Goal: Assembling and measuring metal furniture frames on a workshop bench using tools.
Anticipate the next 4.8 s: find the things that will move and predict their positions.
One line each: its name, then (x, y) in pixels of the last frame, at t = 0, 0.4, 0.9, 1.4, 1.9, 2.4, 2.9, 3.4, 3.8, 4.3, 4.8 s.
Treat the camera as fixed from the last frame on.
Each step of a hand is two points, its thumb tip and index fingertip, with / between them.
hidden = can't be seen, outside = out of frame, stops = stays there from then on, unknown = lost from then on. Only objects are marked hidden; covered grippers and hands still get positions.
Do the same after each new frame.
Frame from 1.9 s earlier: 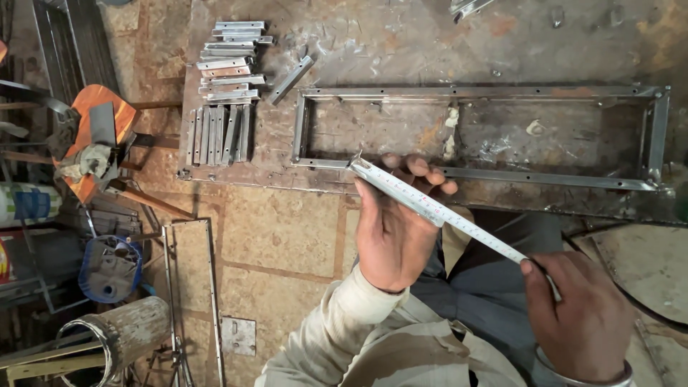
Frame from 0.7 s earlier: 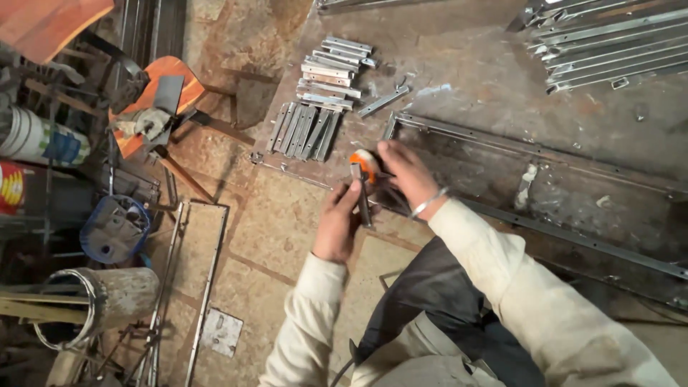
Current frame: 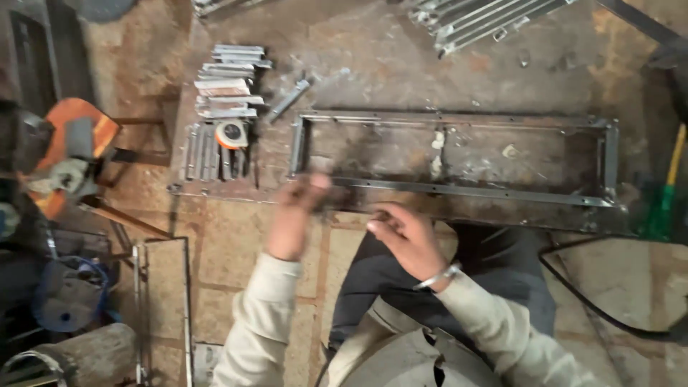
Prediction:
short metal bar with holes: (331, 198) (456, 195) (449, 156) (447, 155) (448, 154) (449, 153) (456, 154) (445, 154) (450, 152) (447, 149) (445, 148)
left hand: (322, 184)/(325, 179) (450, 184)/(447, 174) (417, 173)/(413, 163) (438, 152)/(437, 146) (429, 146)/(429, 140) (443, 148)/(445, 149) (451, 141)/(433, 144) (431, 149)/(424, 145) (431, 155)/(423, 151) (430, 172)/(421, 168) (434, 180)/(420, 178)
right hand: (368, 232)/(366, 214) (455, 201)/(451, 197) (448, 158)/(450, 162) (447, 156)/(448, 158) (453, 161)/(452, 153) (446, 164)/(452, 157) (448, 164)/(452, 161) (443, 160)/(444, 161) (450, 156)/(450, 154) (445, 153)/(447, 152) (444, 145)/(452, 153)

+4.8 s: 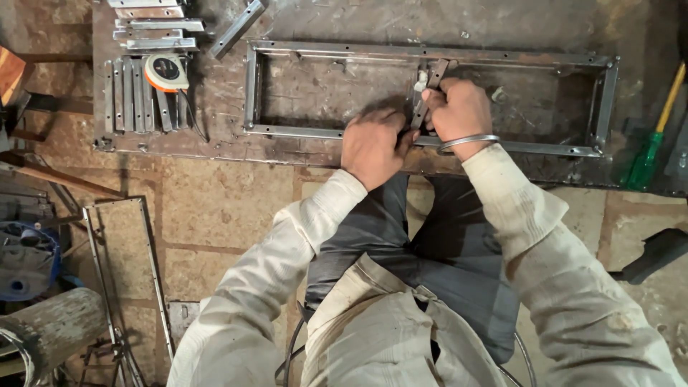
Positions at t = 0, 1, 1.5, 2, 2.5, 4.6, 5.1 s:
short metal bar with holes: (428, 95) (429, 96) (428, 95) (431, 97) (434, 96) (442, 106) (442, 105)
left hand: (414, 134)/(400, 132) (420, 136)/(402, 130) (422, 137)/(403, 132) (419, 137)/(400, 135) (416, 128)/(409, 125) (452, 98)/(428, 104) (456, 97)/(430, 96)
right hand: (426, 90)/(434, 99) (425, 86)/(436, 96) (422, 81)/(443, 87) (429, 82)/(438, 98) (430, 82)/(434, 93) unknown

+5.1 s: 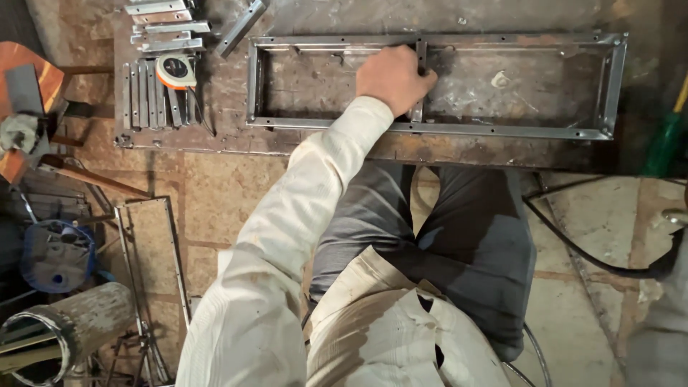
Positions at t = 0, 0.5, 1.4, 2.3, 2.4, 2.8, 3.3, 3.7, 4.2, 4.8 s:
short metal bar with holes: (419, 81) (407, 74) (408, 74) (402, 71) stops
dark metal-handled hammer: hidden hidden (602, 134) (456, 154) (464, 152) (480, 166) (471, 159) (452, 136) (438, 155) (460, 151)
left hand: (432, 72)/(409, 73) (421, 69)/(402, 70) (421, 67)/(399, 73) (414, 62)/(396, 65) (415, 63)/(396, 64) (415, 63)/(397, 63) (413, 62)/(394, 64) (401, 118)/(372, 112) (388, 135)/(371, 118) (387, 128)/(369, 116)

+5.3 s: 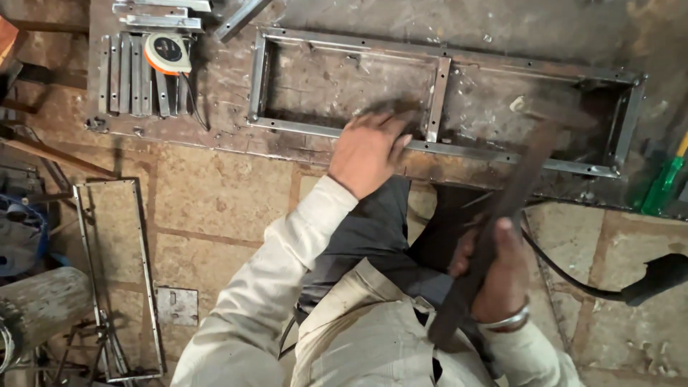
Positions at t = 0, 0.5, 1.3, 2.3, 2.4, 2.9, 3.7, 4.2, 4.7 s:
short metal bar with holes: (439, 99) (439, 99) (439, 99) (425, 102) (425, 103) (425, 101) (425, 105) stops
dark metal-handled hammer: (510, 210) (468, 269) (459, 231) (503, 139) (536, 122) (557, 134) (473, 151) (455, 228) (464, 236)
left hand: (410, 141)/(409, 119) (409, 138)/(415, 118) (410, 138)/(416, 123) (433, 132)/(405, 126) (433, 133)/(406, 126) (432, 130)/(408, 125) (427, 129)/(409, 122) (405, 164)/(403, 121) (403, 163)/(401, 133)
right hand: (499, 221)/(474, 226) (498, 227)/(475, 229) (479, 228)/(462, 234) (496, 177)/(522, 176) (498, 176)/(524, 178) (490, 186)/(498, 180) (472, 191)/(491, 197) (468, 240)/(450, 243) (463, 241)/(452, 251)

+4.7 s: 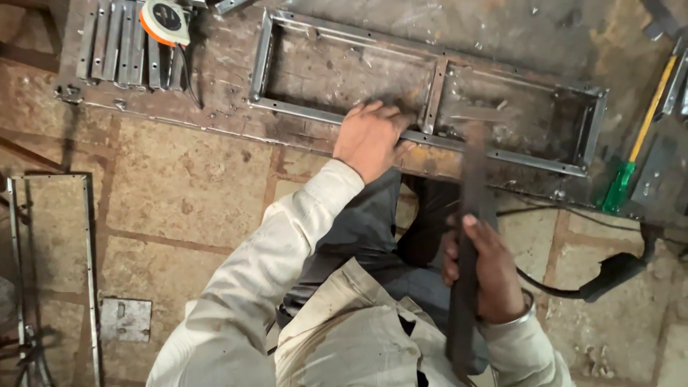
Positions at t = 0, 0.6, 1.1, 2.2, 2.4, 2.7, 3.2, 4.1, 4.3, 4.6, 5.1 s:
orange and white tape measure: (165, 22) (165, 22) (165, 22) (165, 22) outside (314, 73) (416, 196) (419, 225) (418, 222) (418, 224) (417, 218)
dark metal-handled hammer: (470, 215) (468, 166) (566, 140) hidden hidden hidden hidden hidden hidden hidden hidden
left hand: (412, 147)/(412, 117) (410, 145)/(404, 121) (409, 143)/(400, 124) (214, 68)/(171, 38) (198, 13)/(151, 3) (295, 116)/(269, 91) (444, 225)/(421, 172) (428, 223)/(431, 237) (427, 218)/(432, 231) (427, 219)/(432, 231) (428, 210)/(433, 225)
right hand: (469, 219)/(457, 230) (469, 211)/(490, 210) (538, 189)/(562, 195) unknown

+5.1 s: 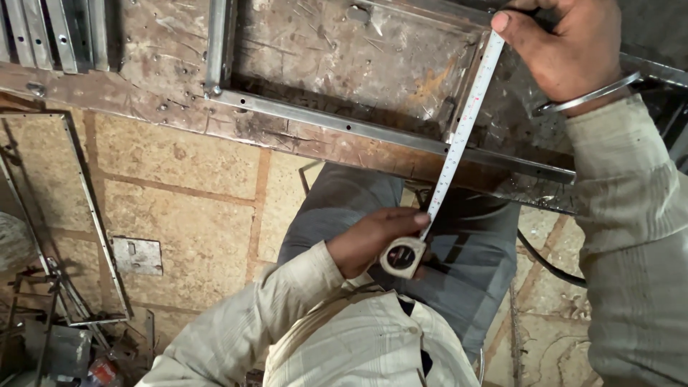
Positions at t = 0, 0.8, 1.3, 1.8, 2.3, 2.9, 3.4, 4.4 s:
orange and white tape measure: (402, 257) (419, 216) (419, 215) (419, 215) (420, 215) (419, 221) (415, 222) (428, 230)
left hand: (423, 217)/(427, 230) (435, 170)/(439, 194) (438, 169)/(440, 195) (436, 170)/(442, 191) (437, 172)/(442, 191) (434, 176)/(440, 195) (433, 176)/(438, 197) (448, 186)/(450, 205)
right hand: (507, 26)/(518, 32) (500, 42)/(509, 39) (505, 41)/(508, 40) (501, 38)/(508, 41) (505, 33)/(514, 38) (503, 40)/(505, 40) (498, 39)/(505, 42) (537, 95)/(543, 71)

